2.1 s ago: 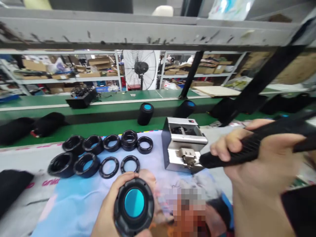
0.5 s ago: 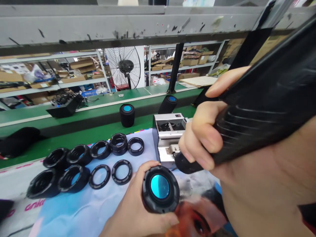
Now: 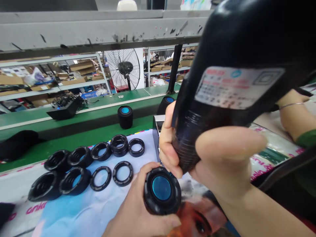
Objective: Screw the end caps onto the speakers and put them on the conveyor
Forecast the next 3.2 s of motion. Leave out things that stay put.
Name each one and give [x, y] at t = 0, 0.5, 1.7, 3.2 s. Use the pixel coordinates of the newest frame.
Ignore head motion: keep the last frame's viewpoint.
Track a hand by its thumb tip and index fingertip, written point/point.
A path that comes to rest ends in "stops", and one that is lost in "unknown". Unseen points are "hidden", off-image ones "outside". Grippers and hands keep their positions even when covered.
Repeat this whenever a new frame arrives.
black electric screwdriver: hidden [247, 108] hidden [218, 123]
left hand: [182, 225]/[167, 170] [176, 223]/[156, 166] [180, 220]/[166, 174] [182, 224]/[157, 165]

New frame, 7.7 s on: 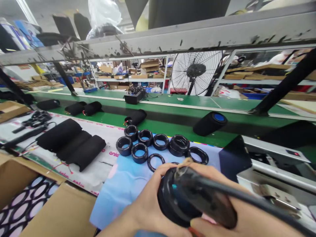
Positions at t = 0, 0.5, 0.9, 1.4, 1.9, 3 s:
black electric screwdriver: [205, 196] [217, 197] [228, 197] [242, 198] hidden hidden
black cylindrical speaker with blue end: [173, 197] [181, 202] [179, 201] [181, 205] [249, 223] [255, 221]
black ring end cap: [174, 196] [182, 200] [180, 199] [181, 203] [249, 221] [255, 220]
left hand: outside/[178, 171] outside/[177, 176] outside/[177, 175] outside/[179, 177] outside/[239, 191] outside/[241, 189]

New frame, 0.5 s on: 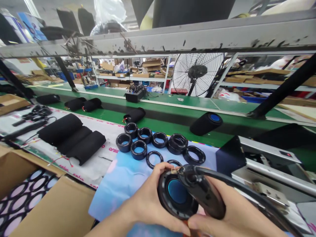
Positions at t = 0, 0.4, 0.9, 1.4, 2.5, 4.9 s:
black electric screwdriver: [211, 190] [221, 191] [234, 192] outside hidden hidden
black cylindrical speaker with blue end: [177, 194] [176, 193] [177, 197] [239, 214] [244, 213] hidden
black ring end cap: [178, 193] [176, 192] [177, 196] [239, 213] [245, 212] hidden
left hand: outside/[174, 171] outside/[175, 170] outside/[176, 172] outside/[232, 186] outside/[234, 185] unknown

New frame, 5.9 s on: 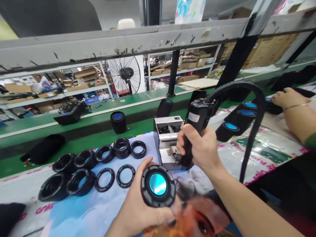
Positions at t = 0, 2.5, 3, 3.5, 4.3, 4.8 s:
black electric screwdriver: [195, 128] hidden hidden [149, 139] [137, 167] [132, 195]
black cylindrical speaker with blue end: [118, 122] [118, 122] [93, 115] [108, 216] [112, 221] [117, 214]
black ring end cap: [126, 176] [126, 176] [126, 176] [126, 176] [119, 178] [105, 223]
left hand: [178, 217]/[151, 159] [92, 119]/[88, 116] [100, 116]/[88, 105] outside/[100, 190] outside/[103, 198] outside/[110, 191]

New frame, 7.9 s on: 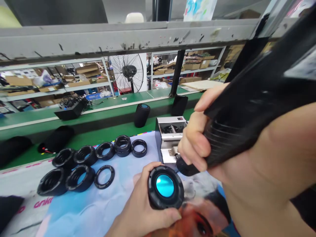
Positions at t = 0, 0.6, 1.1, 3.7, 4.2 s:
black electric screwdriver: hidden hidden [198, 127] hidden [206, 126]

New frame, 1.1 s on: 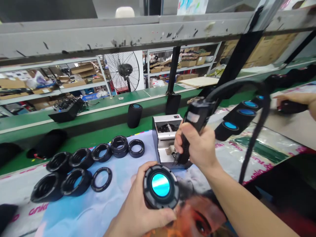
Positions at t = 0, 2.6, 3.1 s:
black electric screwdriver: [194, 126] hidden [202, 125]

